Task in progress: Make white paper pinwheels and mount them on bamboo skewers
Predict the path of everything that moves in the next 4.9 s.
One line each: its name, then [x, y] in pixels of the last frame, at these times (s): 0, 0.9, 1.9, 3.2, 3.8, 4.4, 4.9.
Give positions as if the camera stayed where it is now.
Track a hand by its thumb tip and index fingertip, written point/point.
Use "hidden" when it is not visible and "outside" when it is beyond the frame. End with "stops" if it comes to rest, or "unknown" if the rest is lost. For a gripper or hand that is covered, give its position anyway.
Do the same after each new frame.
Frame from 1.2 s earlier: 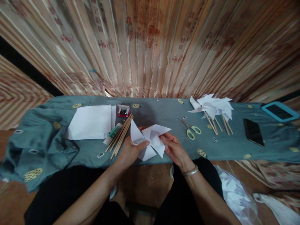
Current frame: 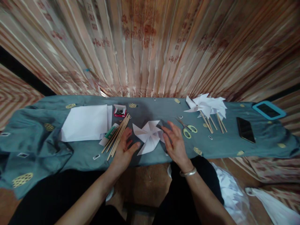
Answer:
small metal thumbtack: hidden hidden hidden hidden hidden [137, 125] [163, 149]
left hand: [139, 142]/[131, 128] [136, 144]/[130, 130] [132, 140]/[126, 126] [120, 134]/[123, 132] [119, 121]/[121, 122] [136, 124]/[137, 125] [167, 147]/[165, 150]
right hand: [164, 135]/[161, 128] [148, 144]/[149, 136] [149, 141]/[147, 136] [177, 127]/[174, 125] [174, 129]/[171, 127] [173, 132]/[170, 129] [164, 152]/[163, 147]

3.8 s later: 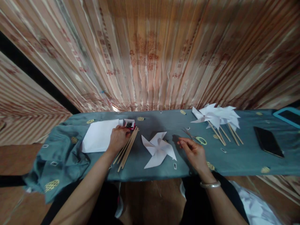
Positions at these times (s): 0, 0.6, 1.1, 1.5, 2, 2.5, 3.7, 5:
small metal thumbtack: hidden [144, 137] [169, 161] [168, 167] [185, 151] hidden [167, 149] [165, 150]
left hand: [129, 133]/[131, 134] [144, 136]/[145, 138] [172, 159]/[171, 162] [169, 166]/[170, 170] [157, 158]/[157, 156] [147, 155]/[146, 149] [164, 149]/[163, 143] [163, 154]/[161, 151]
right hand: [180, 141]/[178, 139] [179, 144]/[176, 141] [170, 164]/[169, 159] [170, 169]/[168, 166] [184, 154]/[184, 153] [168, 150]/[167, 149] [169, 150]/[167, 149] [166, 151]/[166, 151]

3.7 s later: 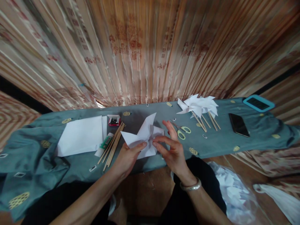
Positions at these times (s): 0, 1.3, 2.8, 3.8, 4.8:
white paper pinwheel: [146, 139] [146, 144] [146, 145] [148, 145] [148, 147]
left hand: [149, 143]/[148, 137] [149, 148]/[147, 144] [147, 148]/[145, 144] [148, 148]/[148, 145] [148, 150]/[148, 147]
right hand: [154, 143]/[152, 143] [152, 144]/[152, 144] [152, 145]/[161, 125] [152, 146]/[159, 126] [152, 148]/[156, 129]

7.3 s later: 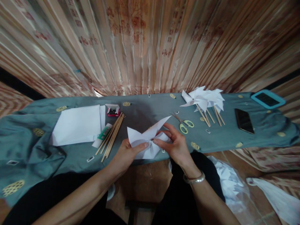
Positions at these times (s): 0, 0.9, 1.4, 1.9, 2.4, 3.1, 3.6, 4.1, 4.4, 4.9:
white paper pinwheel: [150, 139] [151, 141] [149, 149] [154, 163] [157, 175] [168, 182] [168, 171] [167, 168] [166, 159] [154, 138]
bamboo skewer: hidden hidden hidden [127, 123] [138, 160] [138, 153] [139, 159] [139, 158] [141, 158] [136, 169]
left hand: [149, 144]/[149, 142] [138, 136]/[145, 136] [120, 124]/[123, 123] [123, 126]/[125, 128] [154, 156]/[147, 151] [152, 152]/[153, 149] [156, 158]/[156, 155] [154, 158]/[155, 156] [154, 157]/[155, 153] [155, 151]/[153, 150]
right hand: [153, 140]/[158, 124] [156, 142]/[157, 143] [155, 152]/[155, 153] [157, 165]/[152, 165] [166, 166]/[161, 166] [178, 165]/[169, 169] [175, 167]/[168, 166] [173, 168]/[167, 165] [168, 157]/[167, 154] [160, 140]/[161, 141]

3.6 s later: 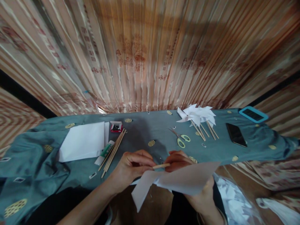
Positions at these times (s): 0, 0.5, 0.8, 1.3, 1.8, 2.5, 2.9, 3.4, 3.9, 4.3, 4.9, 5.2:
white paper pinwheel: [166, 179] [166, 177] [165, 170] [155, 152] [152, 152] [151, 155] [148, 156] [147, 156] [147, 156] [146, 156] [149, 155] [149, 157]
bamboo skewer: [143, 171] [143, 170] [144, 171] [139, 182] [138, 185] [140, 186] [136, 188] [137, 189] [138, 190] [139, 191] [138, 182] [136, 180]
left hand: [157, 169]/[157, 167] [155, 170]/[156, 168] [155, 169]/[156, 166] [156, 165]/[154, 164] [153, 162]/[152, 160] [153, 171]/[151, 166] [149, 170]/[147, 168] [148, 169]/[148, 168] [147, 167]/[145, 170] [146, 167]/[143, 172] [147, 169]/[146, 167] [145, 166]/[144, 163]
right hand: [172, 175]/[166, 175] [171, 177]/[166, 175] [167, 169]/[166, 166] [160, 154]/[161, 156] [156, 153]/[157, 152] [155, 156]/[157, 157] [151, 157]/[153, 157] [151, 158]/[150, 156] [151, 157]/[151, 156] [151, 157]/[149, 155] [153, 157]/[153, 155] [153, 160]/[156, 159]

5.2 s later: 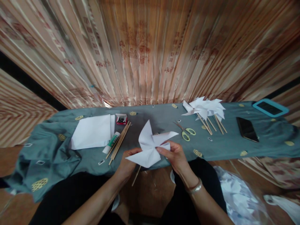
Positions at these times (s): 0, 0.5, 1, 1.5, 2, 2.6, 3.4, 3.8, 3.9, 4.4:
white paper pinwheel: [153, 147] [158, 169] [159, 171] [160, 169] [161, 170] [162, 171] [160, 166] [154, 153] [154, 152] [149, 151]
bamboo skewer: [140, 167] [126, 149] [137, 156] [139, 157] [140, 157] [140, 157] [145, 158] [137, 170] [135, 174] [133, 179]
left hand: [148, 156]/[148, 153] [137, 141]/[135, 139] [149, 155]/[150, 153] [151, 158]/[152, 154] [152, 158]/[152, 155] [151, 158]/[152, 155] [153, 159]/[153, 158] [152, 157]/[152, 161] [152, 157]/[152, 161] [146, 158]/[147, 160]
right hand: [157, 150]/[159, 150] [162, 169]/[158, 167] [165, 169]/[160, 164] [165, 168]/[160, 163] [164, 168]/[161, 163] [164, 168]/[162, 164] [165, 163]/[162, 161] [158, 152]/[161, 155] [156, 150]/[160, 153] [151, 151]/[153, 150]

